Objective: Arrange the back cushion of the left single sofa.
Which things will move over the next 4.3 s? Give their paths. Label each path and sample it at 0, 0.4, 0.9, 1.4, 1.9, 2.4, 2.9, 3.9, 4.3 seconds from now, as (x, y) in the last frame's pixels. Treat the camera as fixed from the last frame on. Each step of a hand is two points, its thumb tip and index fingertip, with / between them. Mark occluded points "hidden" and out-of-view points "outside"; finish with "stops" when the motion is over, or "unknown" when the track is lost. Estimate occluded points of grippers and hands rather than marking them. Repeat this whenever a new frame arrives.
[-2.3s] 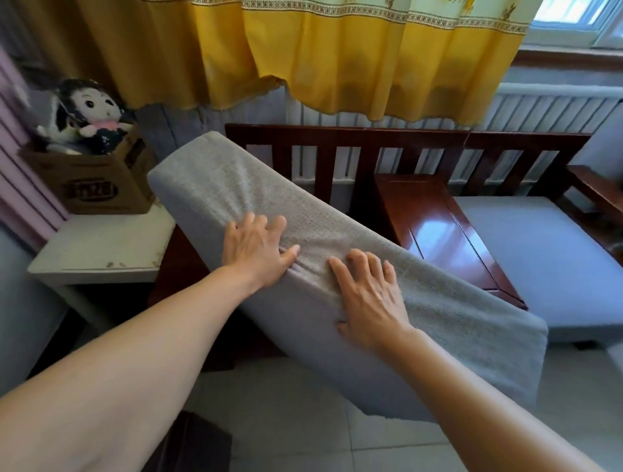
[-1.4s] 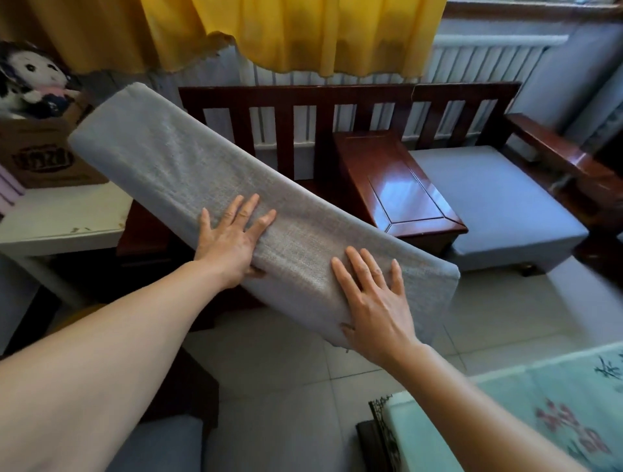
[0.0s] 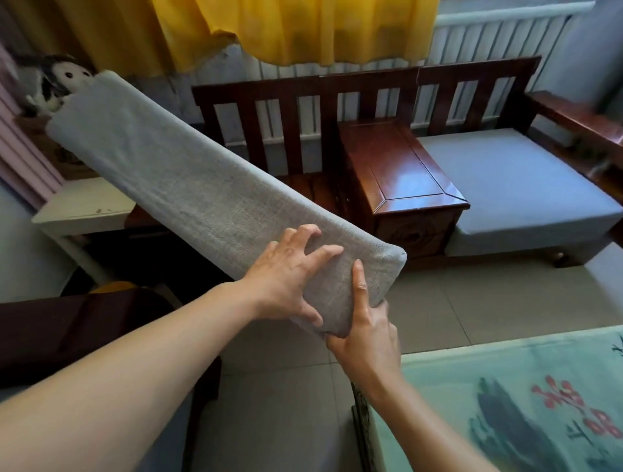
square gray seat cushion: (224, 200) (227, 211) (206, 194) (158, 177) (131, 171) (126, 162) (154, 207) (190, 202) (215, 200)
left hand: (325, 312)/(341, 238) (364, 257)/(370, 236) (306, 220)/(290, 202) (212, 185)/(221, 177) (157, 182)/(170, 165) (109, 202)/(100, 160) (101, 251)/(97, 223) (148, 253)/(147, 226) (217, 262)/(221, 236)
right hand: (313, 324)/(361, 258) (320, 335)/(361, 270) (272, 303)/(266, 237) (195, 254)/(200, 206) (154, 275)/(135, 205) (140, 239)/(119, 195) (129, 260)/(128, 227) (193, 272)/(190, 237) (260, 276)/(262, 248)

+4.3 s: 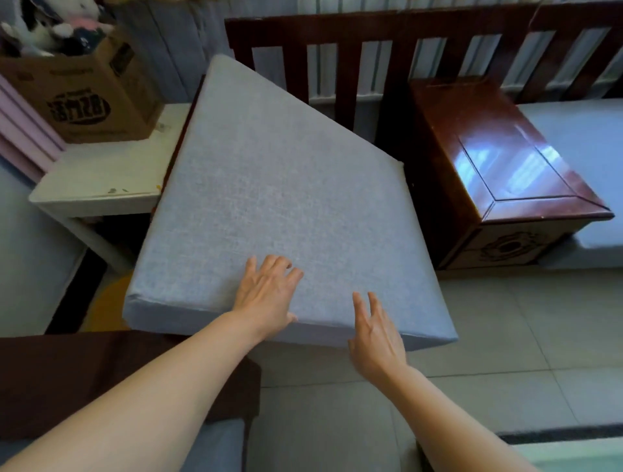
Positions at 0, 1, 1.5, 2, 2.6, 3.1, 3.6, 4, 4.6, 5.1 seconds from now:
square gray seat cushion: (292, 209) (354, 251) (358, 249) (343, 220) (322, 205) (284, 187) (282, 184) (244, 180) (219, 173) (209, 190)
left hand: (301, 310)/(302, 266) (404, 341)/(416, 329) (432, 323)/(431, 326) (405, 305)/(404, 309) (351, 305)/(366, 302) (330, 266)/(331, 246) (236, 218)/(226, 188) (170, 198)/(145, 191) (155, 201)/(135, 217) (134, 213)/(104, 227)
right hand: (357, 327)/(358, 284) (447, 330)/(448, 333) (444, 322)/(443, 336) (414, 306)/(416, 318) (392, 308)/(405, 307) (346, 285)/(360, 263) (237, 268)/(256, 220) (160, 262)/(176, 194) (183, 271)/(171, 254) (171, 285)/(154, 273)

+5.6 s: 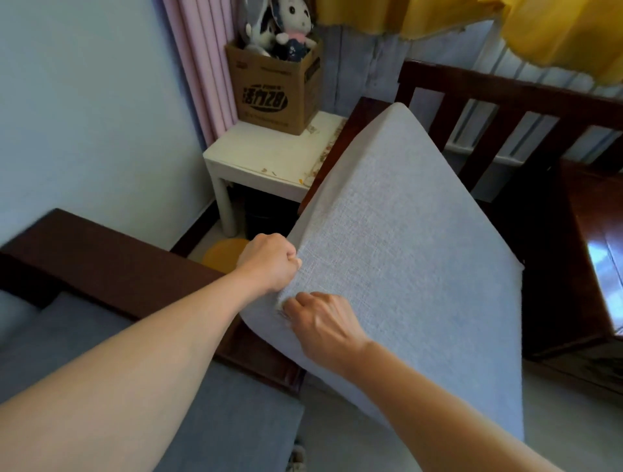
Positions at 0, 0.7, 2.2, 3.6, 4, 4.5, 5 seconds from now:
square gray seat cushion: (404, 268) (400, 304) (406, 232) (370, 202) (350, 201) (305, 216) (255, 238)
left hand: (293, 256)/(276, 268) (296, 276)/(280, 294) (362, 202)/(335, 194) (325, 181)/(314, 192) (278, 204)/(263, 217) (192, 253)/(172, 275) (134, 299)/(117, 322)
right hand: (306, 329)/(301, 321) (305, 370)/(317, 346) (369, 191)/(369, 181) (337, 145)/(340, 142) (287, 158)/(289, 157) (194, 203)/(197, 199) (133, 248)/(135, 248)

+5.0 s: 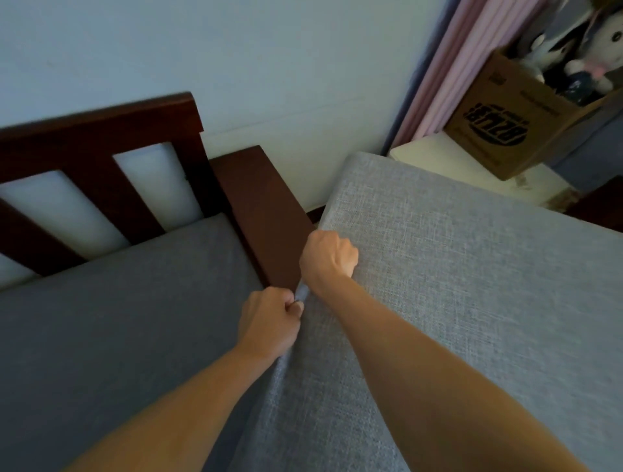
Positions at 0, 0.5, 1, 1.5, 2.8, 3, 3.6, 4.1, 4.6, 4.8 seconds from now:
square gray seat cushion: (458, 326) (396, 321) (436, 379) (436, 432) (505, 413) (532, 408) (581, 388) (601, 387) (621, 431) (602, 432)
left hand: (298, 297)/(282, 321) (220, 324)/(203, 355) (229, 333)/(215, 316) (206, 372)/(236, 321) (353, 354)/(398, 345) (363, 358)/(403, 337) (460, 391)/(494, 386) (428, 403)/(453, 412) (511, 441)/(596, 435) (519, 451)/(604, 436)
right hand: (321, 245)/(318, 241) (236, 260)/(234, 254) (244, 322)/(262, 286) (234, 382)/(275, 323) outside outside outside (498, 461)/(516, 447) (482, 461)/(560, 468) (439, 470)/outside

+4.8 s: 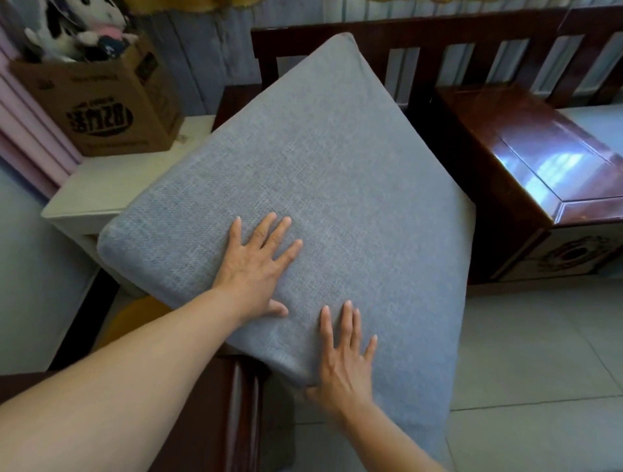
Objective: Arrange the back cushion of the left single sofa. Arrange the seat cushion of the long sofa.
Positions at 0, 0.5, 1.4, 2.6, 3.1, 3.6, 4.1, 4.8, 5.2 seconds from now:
square gray seat cushion: (311, 229) (333, 215) (372, 209) (368, 210) (370, 203) (372, 194) stops
left hand: (294, 303)/(302, 231) (334, 306)/(370, 259) (358, 296)/(377, 244) (347, 285)/(356, 241) (341, 277)/(354, 233) (366, 262)/(355, 217) (377, 219)/(355, 169) (406, 207)/(348, 143) (462, 309)/(356, 206)
right hand: (292, 387)/(328, 303) (391, 328)/(387, 278) (390, 300)/(387, 244) (397, 281)/(376, 241) (387, 270)/(373, 232) (394, 257)/(388, 225) (405, 206)/(407, 178) (467, 193)/(446, 146) (542, 248)/(495, 181)

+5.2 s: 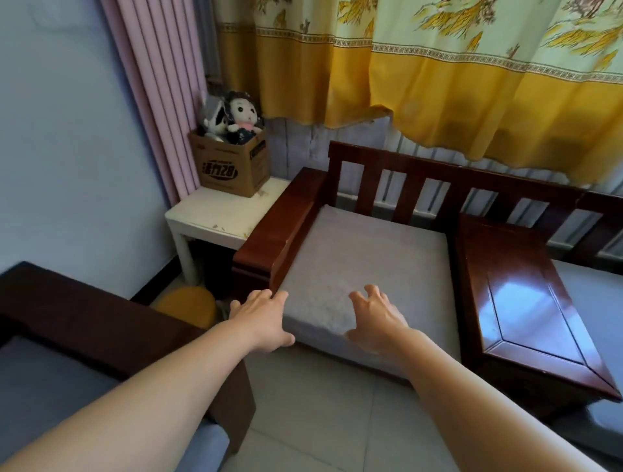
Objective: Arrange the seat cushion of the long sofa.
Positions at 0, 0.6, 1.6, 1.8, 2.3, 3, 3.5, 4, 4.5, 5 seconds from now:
long gray seat cushion: (49, 384) (49, 384) (49, 384) (49, 384) (49, 384) outside outside outside outside outside
left hand: (297, 333)/(286, 284) (177, 381)/(168, 326) outside outside outside outside outside outside outside outside
right hand: (345, 328)/(351, 296) (246, 363)/(251, 324) outside outside outside outside outside outside outside outside

